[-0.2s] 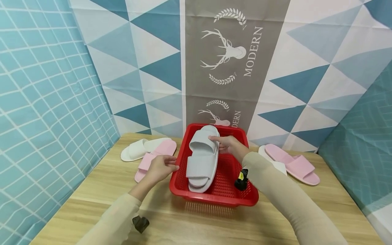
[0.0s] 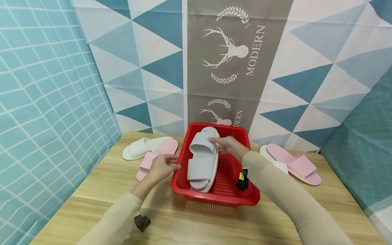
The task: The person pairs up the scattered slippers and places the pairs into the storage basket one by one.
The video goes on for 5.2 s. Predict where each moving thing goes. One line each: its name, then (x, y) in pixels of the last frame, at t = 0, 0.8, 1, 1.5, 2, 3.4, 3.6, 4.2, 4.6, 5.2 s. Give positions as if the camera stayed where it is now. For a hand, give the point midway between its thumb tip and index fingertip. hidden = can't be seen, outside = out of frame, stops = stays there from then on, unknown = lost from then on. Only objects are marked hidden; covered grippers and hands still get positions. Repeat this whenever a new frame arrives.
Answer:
left hand: (174, 163) (175, 164) (175, 164) (175, 164) (175, 164) (175, 164) (175, 164) (169, 164) (163, 162) (153, 161)
right hand: (210, 141) (208, 144) (207, 146) (208, 148) (208, 150) (207, 153) (208, 153) (207, 153) (215, 153) (239, 148)

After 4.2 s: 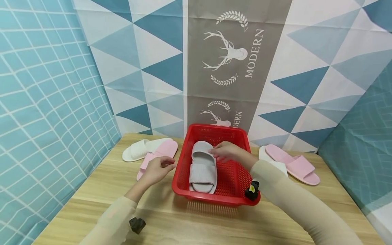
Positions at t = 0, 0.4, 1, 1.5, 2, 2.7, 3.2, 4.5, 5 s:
pink slipper: (156, 157) (156, 157) (156, 157) (156, 157) (156, 157) (161, 157) (163, 155) (166, 154) (164, 158)
left hand: (170, 165) (164, 163) (153, 162) (150, 160) (150, 162) stops
right hand: (207, 153) (215, 154) (239, 148) (268, 150) (293, 155) (295, 165) (292, 167) (293, 167) (298, 168)

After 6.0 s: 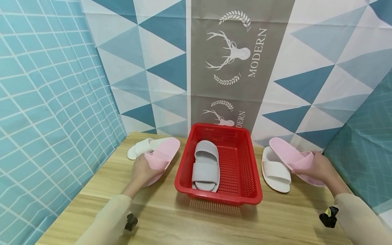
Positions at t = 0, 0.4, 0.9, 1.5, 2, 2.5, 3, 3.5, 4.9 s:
pink slipper: (160, 160) (160, 160) (161, 159) (161, 159) (161, 159) (168, 164) (171, 166) (174, 171) (181, 183)
pink slipper: (298, 161) (295, 162) (293, 161) (289, 162) (287, 164) (284, 167) (277, 173) (274, 179) (267, 191)
left hand: (151, 163) (151, 163) (152, 163) (151, 163) (152, 165) (154, 169) (155, 170) (157, 174) (163, 183)
right hand: (299, 164) (296, 166) (295, 165) (292, 166) (290, 168) (288, 171) (282, 179) (279, 182) (273, 193)

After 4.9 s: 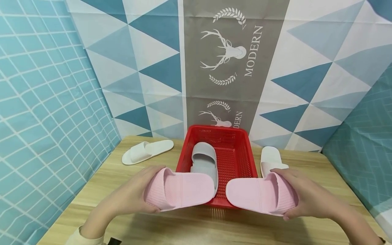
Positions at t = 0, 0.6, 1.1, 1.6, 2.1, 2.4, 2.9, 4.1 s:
pink slipper: (267, 195) (263, 196) (260, 194) (257, 193) (253, 192) (252, 191) (252, 191) (248, 193)
right hand: (273, 198) (269, 197) (266, 197) (263, 195) (259, 193) (259, 192) stops

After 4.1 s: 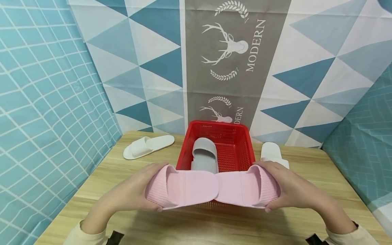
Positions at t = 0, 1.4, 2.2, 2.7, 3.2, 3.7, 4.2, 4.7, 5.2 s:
pink slipper: (179, 188) (183, 188) (185, 185) (187, 184) (189, 184) (191, 184) (192, 185) (193, 186) (195, 186)
pink slipper: (248, 188) (243, 190) (242, 188) (238, 185) (238, 185) stops
left hand: (160, 187) (164, 185) (166, 183) (168, 182) (170, 182) (172, 182) (173, 183) (175, 184) (177, 183)
right hand: (256, 189) (250, 191) (248, 190) (245, 188) (244, 187) (243, 187) stops

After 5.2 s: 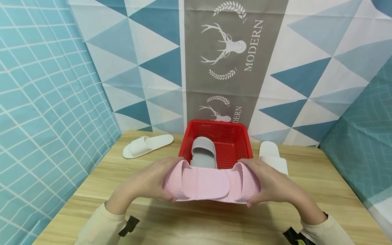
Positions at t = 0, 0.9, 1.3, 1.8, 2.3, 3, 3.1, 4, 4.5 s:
pink slipper: (194, 184) (195, 184) (196, 183) (198, 183) (199, 183) (202, 183) stops
left hand: (176, 181) (177, 181) (179, 180) (180, 179) (181, 179) (183, 179) (184, 179) (185, 179) (187, 179)
right hand: (238, 185) (239, 185) (237, 185) (235, 186) (235, 187) (233, 187) (233, 187) (230, 187) (227, 188)

